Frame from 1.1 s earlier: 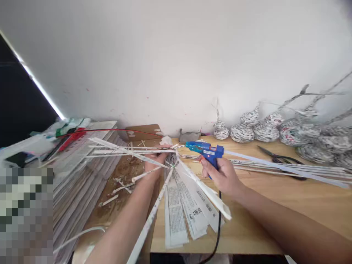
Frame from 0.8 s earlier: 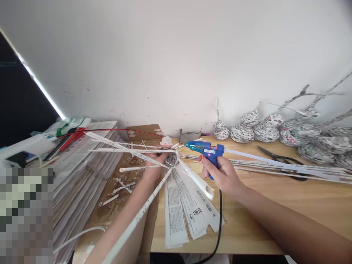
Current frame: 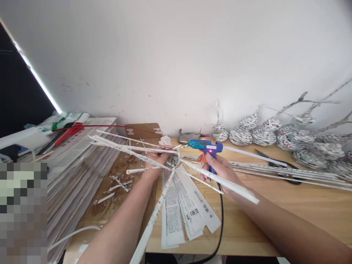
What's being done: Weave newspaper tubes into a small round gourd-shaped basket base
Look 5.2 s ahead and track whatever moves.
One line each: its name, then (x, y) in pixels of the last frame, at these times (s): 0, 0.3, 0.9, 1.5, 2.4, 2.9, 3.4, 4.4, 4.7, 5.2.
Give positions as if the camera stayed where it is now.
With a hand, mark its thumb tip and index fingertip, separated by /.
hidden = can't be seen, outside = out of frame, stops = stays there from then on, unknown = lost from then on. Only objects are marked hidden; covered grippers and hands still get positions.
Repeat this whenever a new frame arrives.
right hand: (206, 154)/(205, 163) (203, 158)/(201, 164) (200, 162)/(200, 168) (199, 160)/(200, 166) (202, 161)/(199, 164) (202, 161)/(202, 168) (201, 161)/(201, 167) (205, 154)/(202, 161) (205, 156)/(202, 161) (208, 158)/(208, 168)

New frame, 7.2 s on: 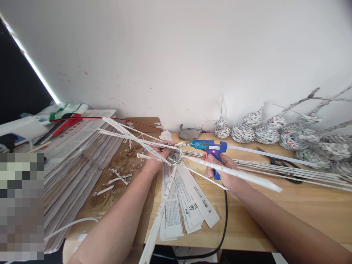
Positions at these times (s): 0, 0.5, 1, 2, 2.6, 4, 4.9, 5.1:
blue hot glue gun: (213, 148) (213, 149) (214, 150) (210, 151) (209, 152) (210, 151) (215, 146) (218, 142)
woven newspaper basket base with spokes: (175, 157) (175, 158) (175, 157) (173, 159) (173, 159) (175, 159) (172, 155) (164, 142)
left hand: (175, 147)/(175, 145) (175, 147)/(175, 145) (174, 147)/(175, 145) (173, 147)/(175, 147) (173, 148)/(176, 147) (173, 148)/(176, 147) (172, 145)/(172, 144) (162, 137)/(161, 135)
right hand: (208, 156)/(209, 164) (210, 156)/(212, 168) (207, 157)/(206, 165) (206, 158)/(204, 165) (206, 159)/(208, 170) (208, 156)/(206, 166) (218, 149)/(208, 162) (220, 145)/(206, 156)

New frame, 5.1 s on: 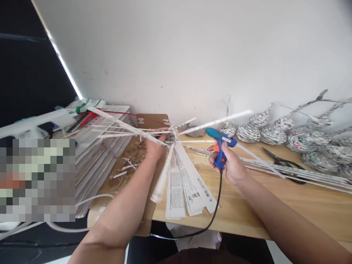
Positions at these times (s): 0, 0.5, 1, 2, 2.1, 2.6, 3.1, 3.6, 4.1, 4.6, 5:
blue hot glue gun: (222, 140) (167, 159) (162, 162) stops
woven newspaper basket base with spokes: (172, 137) (160, 138) (159, 161) (163, 195) (163, 199) (166, 207) (168, 213) (171, 219) (176, 222) (181, 226) (180, 224)
rolled newspaper tube: hidden hidden hidden (283, 169) (288, 170) (342, 181) (344, 186) (336, 202) (331, 203) (332, 208) (324, 205)
left hand: (170, 133)/(169, 131) (156, 129)/(155, 126) (154, 152)/(150, 146) unknown
right hand: (223, 142)/(210, 152) (162, 161)/(161, 171) (149, 173)/(156, 177) (209, 149)/(206, 149) (210, 148)/(206, 148) (219, 187)/(213, 190) (217, 193)/(213, 193) (211, 200)/(209, 200) (209, 203)/(209, 206) (208, 207)/(207, 211) (207, 210)/(206, 214)

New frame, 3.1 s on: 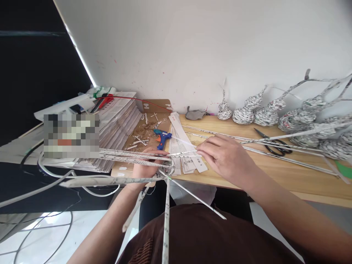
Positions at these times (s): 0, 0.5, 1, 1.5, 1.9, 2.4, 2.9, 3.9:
woven newspaper basket base with spokes: (168, 168) (169, 171) (173, 172) (176, 174) (176, 176) (177, 176) (176, 176) (168, 170)
rolled newspaper tube: (281, 137) (279, 151) (276, 152) (276, 155) (271, 154) (268, 155) (264, 154) (257, 134)
left hand: (164, 154)/(167, 154) (169, 158)/(169, 157) (173, 159)/(174, 160) (177, 162)/(178, 164) (176, 164)/(176, 165) (177, 164)/(178, 166) (176, 164)/(177, 164) (168, 158)/(169, 159)
right hand: (201, 150)/(199, 152) (197, 157)/(197, 159) (196, 159)/(197, 163) (195, 162)/(195, 166) (194, 163)/(194, 167) (194, 164)/(193, 168) (193, 163)/(192, 167) (200, 133)/(195, 134)

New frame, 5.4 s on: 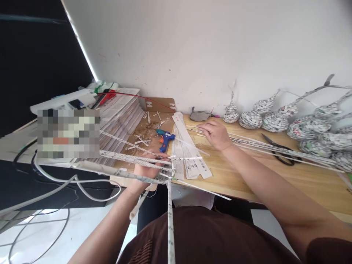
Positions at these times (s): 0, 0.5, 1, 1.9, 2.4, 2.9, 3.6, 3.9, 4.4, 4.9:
woven newspaper basket base with spokes: (168, 171) (167, 170) (168, 173) (170, 178) (170, 179) (172, 175) (179, 174) (180, 176) (180, 170) (191, 166)
rolled newspaper tube: (264, 146) (276, 143) (279, 147) (270, 156) (265, 158) (268, 164) (282, 178) (283, 176) (272, 159) (276, 140)
right hand: (201, 129)/(196, 128) (199, 154)/(194, 156) (199, 157)/(194, 160) (192, 165)/(190, 168) (188, 167)/(187, 168) (186, 166)/(185, 165) (186, 165)/(186, 169) (190, 165)/(189, 168) (195, 157)/(191, 154) (197, 158)/(195, 156)

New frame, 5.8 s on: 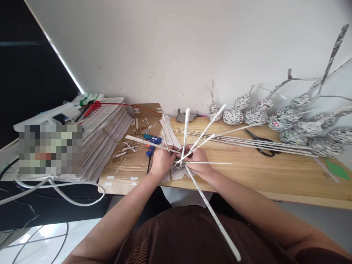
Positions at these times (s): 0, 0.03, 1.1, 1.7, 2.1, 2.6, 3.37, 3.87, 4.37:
woven newspaper basket base with spokes: (179, 162) (179, 163) (182, 164) (183, 169) (180, 168) (183, 168) (185, 169) (176, 171) (175, 172)
rolled newspaper tube: (239, 130) (239, 130) (249, 111) (264, 100) (252, 120) (252, 137) (250, 131) (230, 168) (228, 190)
left hand: (174, 152)/(177, 151) (175, 152)/(177, 152) (177, 155)/(178, 154) (177, 160)/(178, 161) (176, 160)/(179, 161) (178, 159)/(181, 157) (179, 161)/(184, 159) (172, 162)/(178, 158) (171, 162)/(175, 157)
right hand: (178, 156)/(180, 154) (179, 155)/(180, 154) (184, 153)/(185, 147) (191, 145)/(192, 145) (184, 159)/(184, 154) (193, 166)/(183, 158) (194, 162)/(191, 164) (181, 161)/(180, 163) (179, 166)/(176, 166)

